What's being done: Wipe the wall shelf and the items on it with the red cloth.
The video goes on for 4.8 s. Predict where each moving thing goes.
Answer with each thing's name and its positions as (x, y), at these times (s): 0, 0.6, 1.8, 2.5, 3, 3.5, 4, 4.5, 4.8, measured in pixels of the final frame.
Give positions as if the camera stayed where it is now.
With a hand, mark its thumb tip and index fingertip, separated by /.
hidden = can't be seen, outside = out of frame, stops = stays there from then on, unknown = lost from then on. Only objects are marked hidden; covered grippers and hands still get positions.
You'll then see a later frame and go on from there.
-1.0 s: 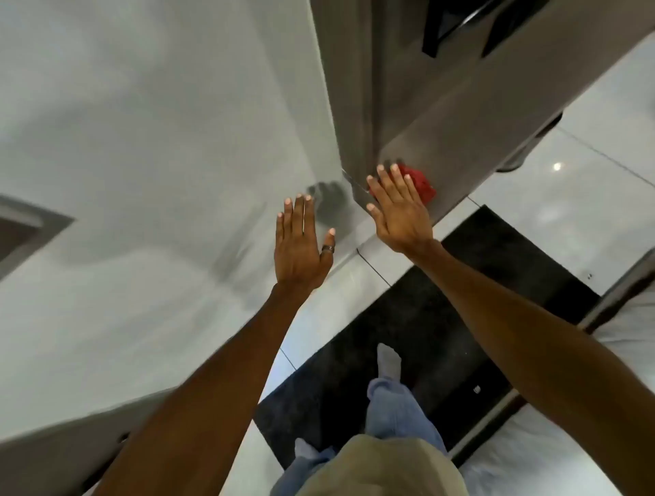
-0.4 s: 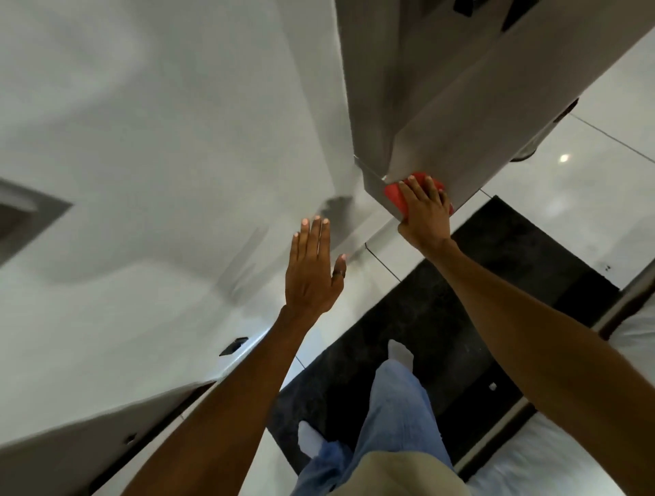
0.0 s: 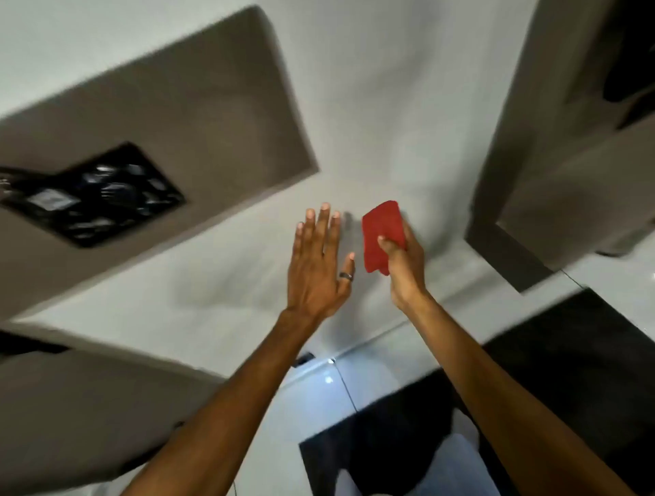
red cloth: (384, 235) (70, 203) (76, 189) (78, 166) (57, 162) (69, 179) (118, 128) (64, 172) (39, 154)
left hand: (348, 251)/(330, 212) (13, 237)/outside outside outside outside outside outside outside outside
right hand: (378, 238)/(392, 214) (95, 233)/(96, 169) (101, 203)/(92, 163) (102, 183)/(99, 145) (91, 186)/(59, 141) (88, 197)/(78, 153) (122, 140)/(132, 93) (90, 199)/(73, 156) (67, 181)/(46, 137)

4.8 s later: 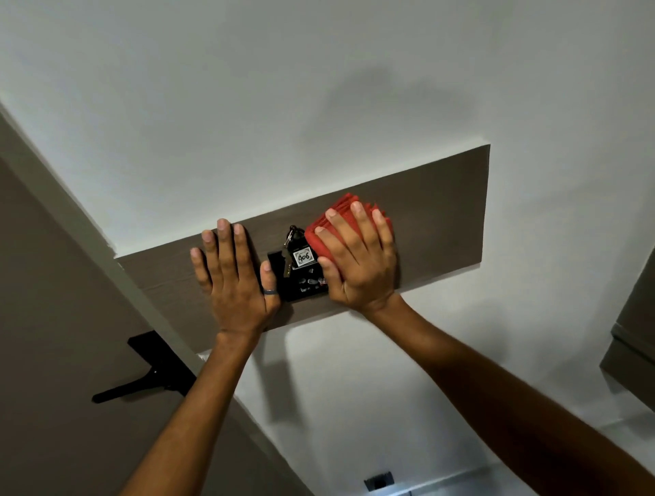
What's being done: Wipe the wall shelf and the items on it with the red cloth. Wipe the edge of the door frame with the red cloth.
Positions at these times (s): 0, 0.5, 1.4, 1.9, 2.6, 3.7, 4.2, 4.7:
red cloth: (346, 226) (354, 248) (306, 275) (322, 269) (323, 283) (408, 283) (634, 367) outside
left hand: (257, 259)/(227, 227) (257, 262)/(228, 229) (254, 264)/(226, 231) (254, 264)/(227, 231) (253, 262)/(225, 229) (327, 320)/(304, 283) (545, 368)/(524, 331) outside/(622, 345)
right hand: (323, 247)/(324, 216) (335, 269)/(334, 242) (283, 290)/(290, 266) (301, 285)/(313, 257) (300, 298)/(294, 277) (405, 280)/(404, 261) outside/(609, 341) outside

